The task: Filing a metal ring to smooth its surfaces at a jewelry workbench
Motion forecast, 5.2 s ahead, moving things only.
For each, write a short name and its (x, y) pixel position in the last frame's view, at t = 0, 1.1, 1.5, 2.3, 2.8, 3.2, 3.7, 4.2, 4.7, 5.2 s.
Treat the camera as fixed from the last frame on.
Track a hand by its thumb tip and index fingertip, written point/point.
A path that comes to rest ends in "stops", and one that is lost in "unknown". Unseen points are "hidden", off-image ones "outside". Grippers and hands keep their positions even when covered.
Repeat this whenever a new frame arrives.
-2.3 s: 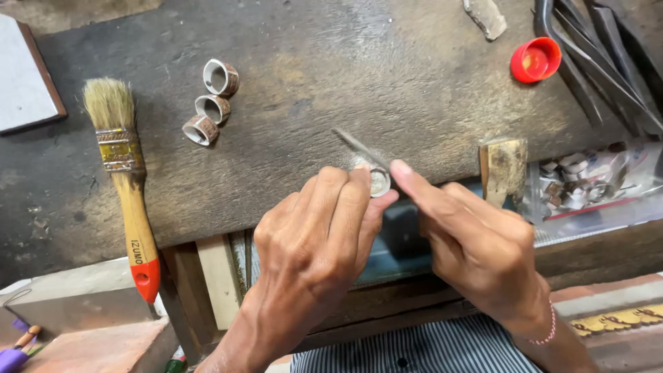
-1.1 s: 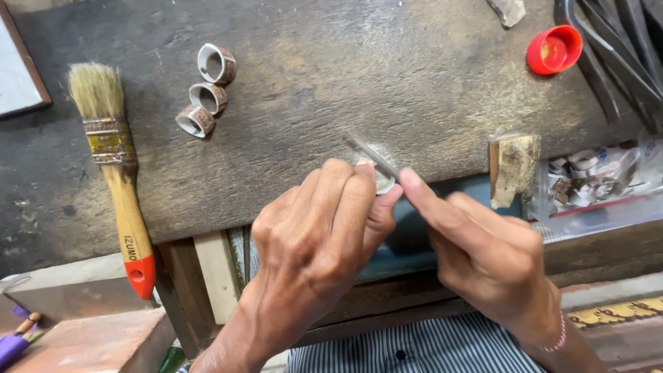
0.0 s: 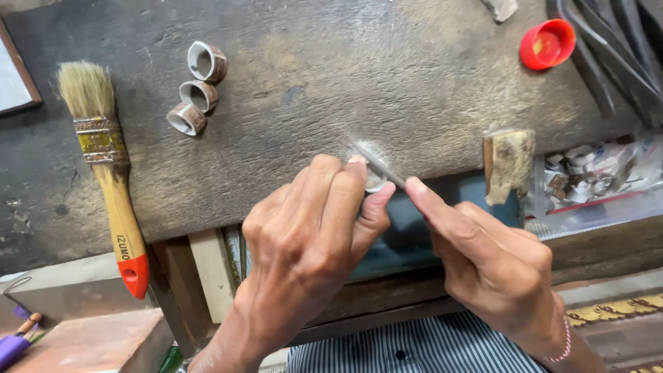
wide silver ring with patterned face: (374, 180) (374, 200) (375, 198) (367, 193) (358, 190) (355, 190) (354, 189) (354, 195) (361, 195) (363, 190)
pointed metal hand file: (380, 167) (380, 162) (380, 164) (379, 167) (386, 173) (384, 172) (382, 170) (379, 166) (380, 160) (385, 151)
left hand: (384, 184)/(361, 172) (383, 214)/(361, 191) (382, 215)/(363, 191) (366, 223)/(359, 174) (353, 218)/(350, 168) (347, 212)/(345, 170) (353, 218)/(347, 170) (361, 215)/(351, 174) (370, 205)/(355, 178) (372, 208)/(354, 173)
right hand: (433, 222)/(418, 189) (422, 210)/(419, 171) (422, 209)/(415, 170) (417, 210)/(411, 174) (416, 210)/(410, 173) (415, 209)/(410, 174) (415, 208)/(409, 171) (415, 209)/(412, 172) (422, 213)/(415, 176) (428, 209)/(416, 174)

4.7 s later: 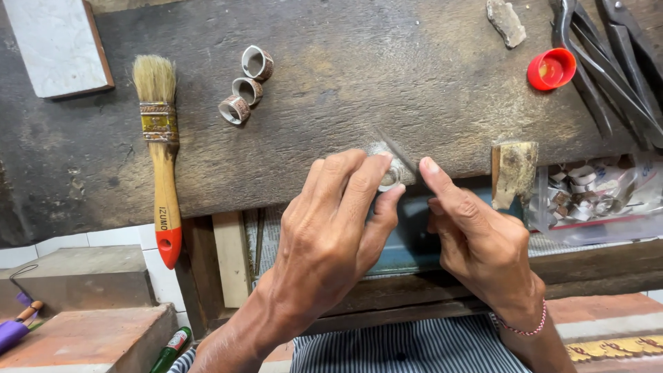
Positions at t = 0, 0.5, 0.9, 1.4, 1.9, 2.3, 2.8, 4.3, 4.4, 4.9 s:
pointed metal hand file: (402, 156) (407, 148) (415, 167) (385, 143) (390, 145) (378, 145) (386, 143) (403, 171) (391, 158) (384, 147)
left hand: (395, 187)/(384, 163) (397, 191)/(383, 159) (406, 187)/(381, 173) (400, 184)/(386, 180) (405, 183)/(384, 186) (400, 180)/(382, 194) (401, 178)/(380, 192) (396, 183)/(383, 180) (393, 180)/(383, 185) (394, 177)/(383, 189)
right hand: (437, 207)/(433, 172) (443, 204)/(434, 170) (454, 226)/(443, 185) (441, 200)/(419, 162) (444, 202)/(424, 165) (434, 199)/(412, 163) (442, 199)/(419, 162) (460, 225)/(435, 193) (449, 211)/(422, 178) (442, 200)/(417, 168)

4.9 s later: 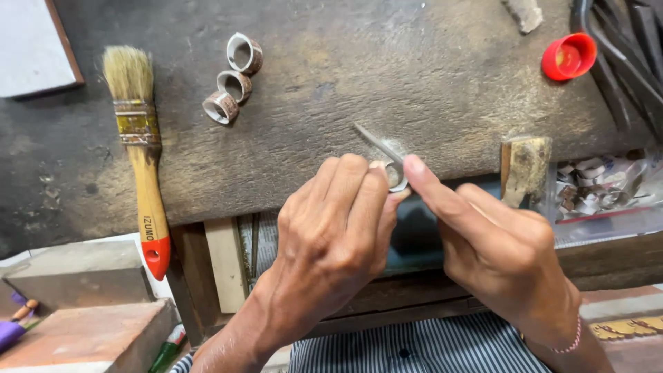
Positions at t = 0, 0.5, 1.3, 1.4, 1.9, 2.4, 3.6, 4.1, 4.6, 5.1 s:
pointed metal hand file: (381, 146) (379, 144) (391, 153) (394, 150) (377, 140) (382, 142) (400, 168) (401, 166) (399, 162) (391, 152)
left hand: (394, 182)/(382, 194) (397, 182)/(380, 203) (397, 189)/(377, 164) (397, 187)/(380, 168) (395, 184)/(383, 188) (395, 183)/(380, 205) (397, 180)/(383, 172) (397, 175)/(382, 185) (399, 176)/(385, 180) (394, 173)/(383, 191)
right hand: (444, 201)/(418, 169) (445, 197)/(417, 164) (447, 212)/(428, 176) (454, 208)/(430, 173) (442, 194)/(413, 163) (443, 198)/(421, 163) (454, 219)/(429, 189) (451, 220)/(431, 188) (453, 215)/(430, 183) (450, 208)/(427, 173)

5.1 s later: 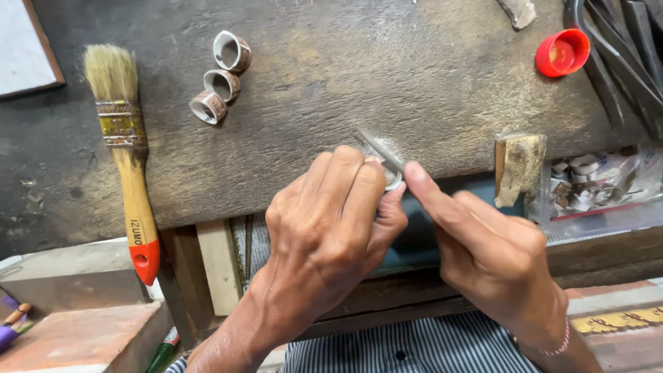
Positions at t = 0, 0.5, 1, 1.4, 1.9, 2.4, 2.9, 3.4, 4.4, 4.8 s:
wide silver ring with patterned face: (392, 177) (389, 176) (388, 180) (391, 175) (390, 177) (390, 180) (391, 178) (390, 175) (421, 202) (424, 203)
pointed metal hand file: (382, 153) (374, 140) (404, 177) (399, 153) (398, 166) (398, 172) (385, 157) (372, 139) (421, 193) (422, 200)
left hand: (384, 176)/(374, 193) (382, 176)/(369, 204) (386, 178)/(371, 193) (388, 174)/(370, 195) (389, 176)/(372, 188) (385, 175)/(368, 201) (384, 173)/(370, 199) (383, 175)/(370, 199) (415, 223)/(415, 200) (433, 239)/(428, 185)
right hand: (442, 209)/(419, 174) (436, 198)/(411, 164) (455, 230)/(436, 197) (452, 212)/(434, 177) (452, 224)/(433, 190) (460, 225)/(432, 195) (444, 215)/(420, 178) (434, 194)/(411, 158) (441, 212)/(444, 192) (448, 220)/(448, 199)

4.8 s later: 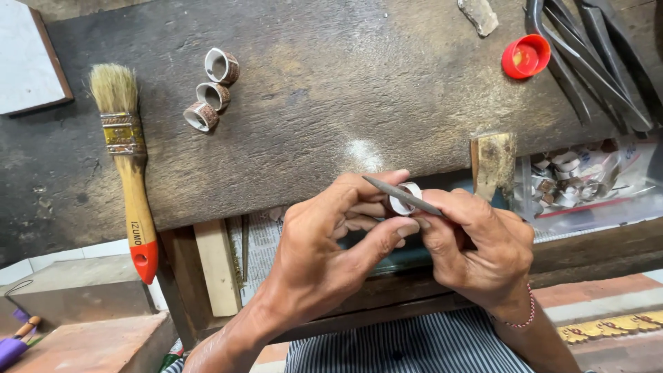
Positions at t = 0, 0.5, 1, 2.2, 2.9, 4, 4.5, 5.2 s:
wide silver ring with patterned face: (405, 199) (407, 208) (418, 220) (403, 211) (395, 201) (399, 204) (409, 210) (408, 209)
pointed metal hand file: (405, 197) (406, 205) (417, 182) (403, 178) (405, 178) (455, 196) (414, 197) (417, 189)
left hand: (411, 231)/(405, 181) (390, 212)/(397, 192) (418, 248)/(409, 223) (405, 231)/(406, 201) (398, 222)/(382, 172) (396, 213)/(394, 169) (402, 234)/(403, 195) (397, 228)/(395, 192)
right hand: (430, 215)/(429, 196) (429, 216)/(428, 201) (440, 207)/(436, 186) (428, 204)/(427, 180) (431, 204)/(430, 181) (461, 211)/(465, 190) (441, 211)/(439, 191) (441, 208)/(438, 192)

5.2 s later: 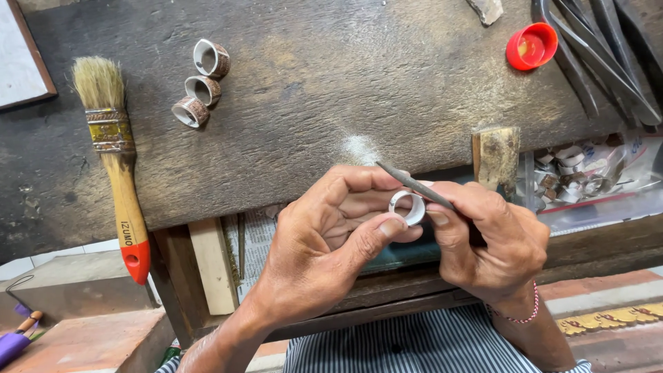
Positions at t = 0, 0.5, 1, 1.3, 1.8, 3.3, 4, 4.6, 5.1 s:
pointed metal hand file: (416, 185) (427, 197) (428, 190) (428, 191) (422, 186) (419, 188) (412, 191) (407, 189) (431, 172)
left hand: (396, 228)/(393, 190) (405, 222)/(416, 188) (403, 228)/(398, 178) (404, 229)/(392, 182) (400, 226)/(393, 188) (421, 233)/(421, 221) (417, 232)/(415, 217) (416, 231)/(411, 219) (415, 225)/(394, 179)
right hand: (442, 205)/(438, 188) (431, 216)/(448, 200) (425, 213)/(446, 196) (425, 214)/(447, 197) (428, 211)/(445, 194) (436, 211)/(444, 198) (440, 213)/(441, 198) (437, 210)/(438, 195) (449, 211)/(455, 182)

